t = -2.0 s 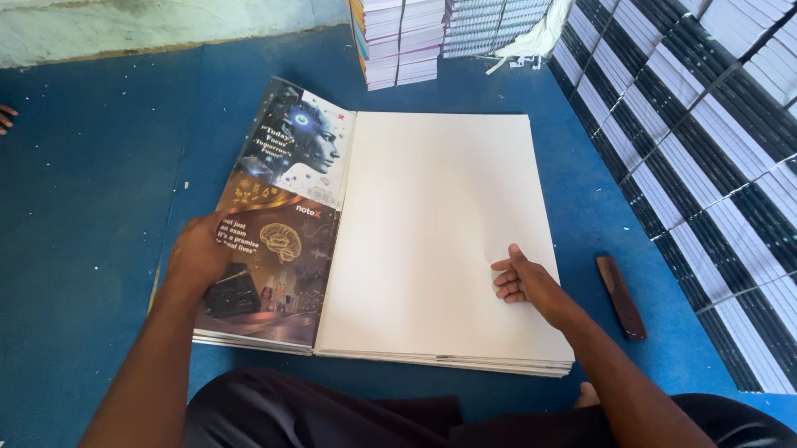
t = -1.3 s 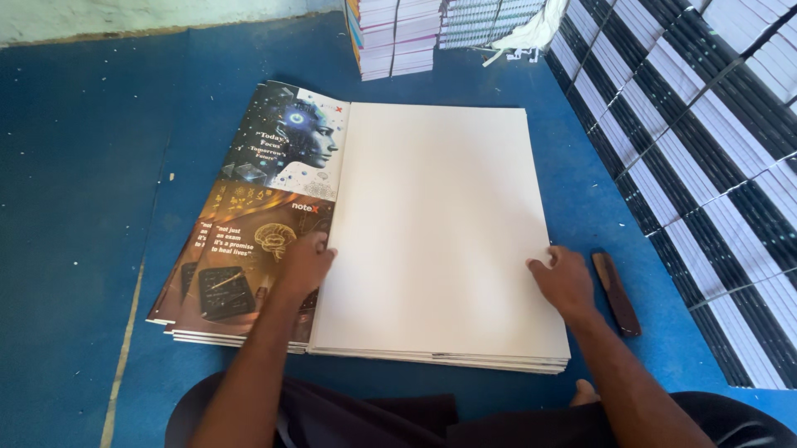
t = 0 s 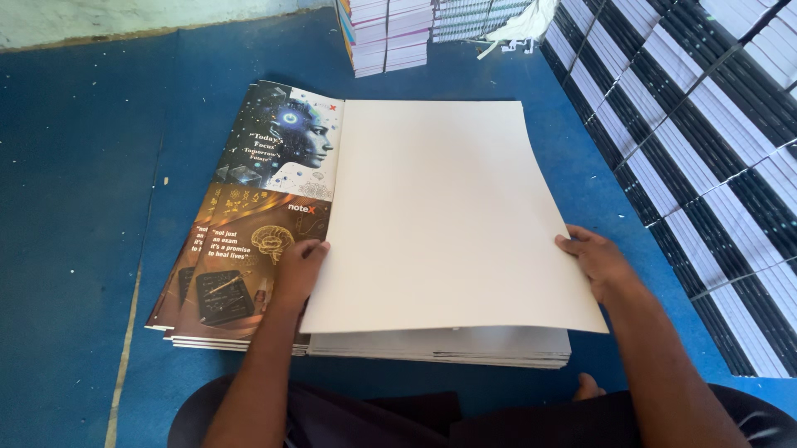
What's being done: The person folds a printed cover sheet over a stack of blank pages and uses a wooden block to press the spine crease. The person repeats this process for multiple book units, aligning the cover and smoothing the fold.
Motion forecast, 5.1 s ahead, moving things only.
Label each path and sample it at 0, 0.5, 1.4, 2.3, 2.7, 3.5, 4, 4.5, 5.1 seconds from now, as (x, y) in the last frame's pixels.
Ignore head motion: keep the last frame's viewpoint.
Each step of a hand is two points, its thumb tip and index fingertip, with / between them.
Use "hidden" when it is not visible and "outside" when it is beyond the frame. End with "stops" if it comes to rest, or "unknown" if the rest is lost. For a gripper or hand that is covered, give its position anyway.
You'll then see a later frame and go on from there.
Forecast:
printed cover sheet with blank pages: (443, 214) (450, 220) (481, 219) (476, 219) (472, 209) (448, 202) (442, 197) (444, 205) (440, 209)
left hand: (327, 243)/(323, 242) (341, 255)/(337, 243) (384, 254)/(379, 238) (388, 259)/(381, 241) (382, 263)/(380, 247) (393, 241)/(400, 245) (402, 242)/(401, 252) (402, 246)/(378, 233) (393, 255)/(379, 243)
right hand: (556, 239)/(559, 231) (562, 241)/(568, 229) (584, 212)/(581, 212) (501, 231)/(492, 204) (459, 239)/(449, 216) (423, 247)/(412, 224) (434, 213)/(445, 184) (447, 211)/(470, 175) (436, 217)/(458, 178)

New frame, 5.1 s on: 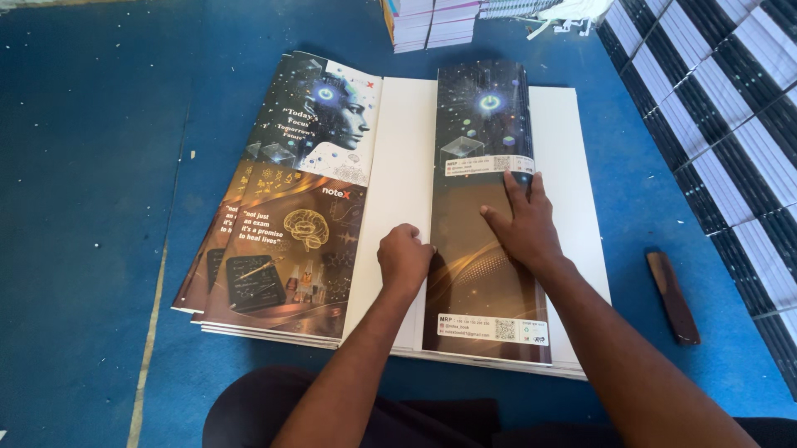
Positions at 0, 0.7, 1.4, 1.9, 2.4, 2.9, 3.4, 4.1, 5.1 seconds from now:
left hand: (431, 249)/(416, 236) (422, 248)/(416, 233) (423, 248)/(417, 233) (432, 247)/(436, 236) (456, 236)/(455, 204) (463, 227)/(464, 206) (452, 248)/(472, 205) (471, 250)/(471, 201) (474, 257)/(472, 201)
right hand: (482, 211)/(508, 170) (478, 214)/(502, 174) (475, 216)/(500, 176) (474, 217)/(498, 178) (475, 218)/(496, 179) (471, 219)/(494, 175) (474, 222)/(498, 179) (467, 231)/(508, 180) (639, 261)/(652, 267)

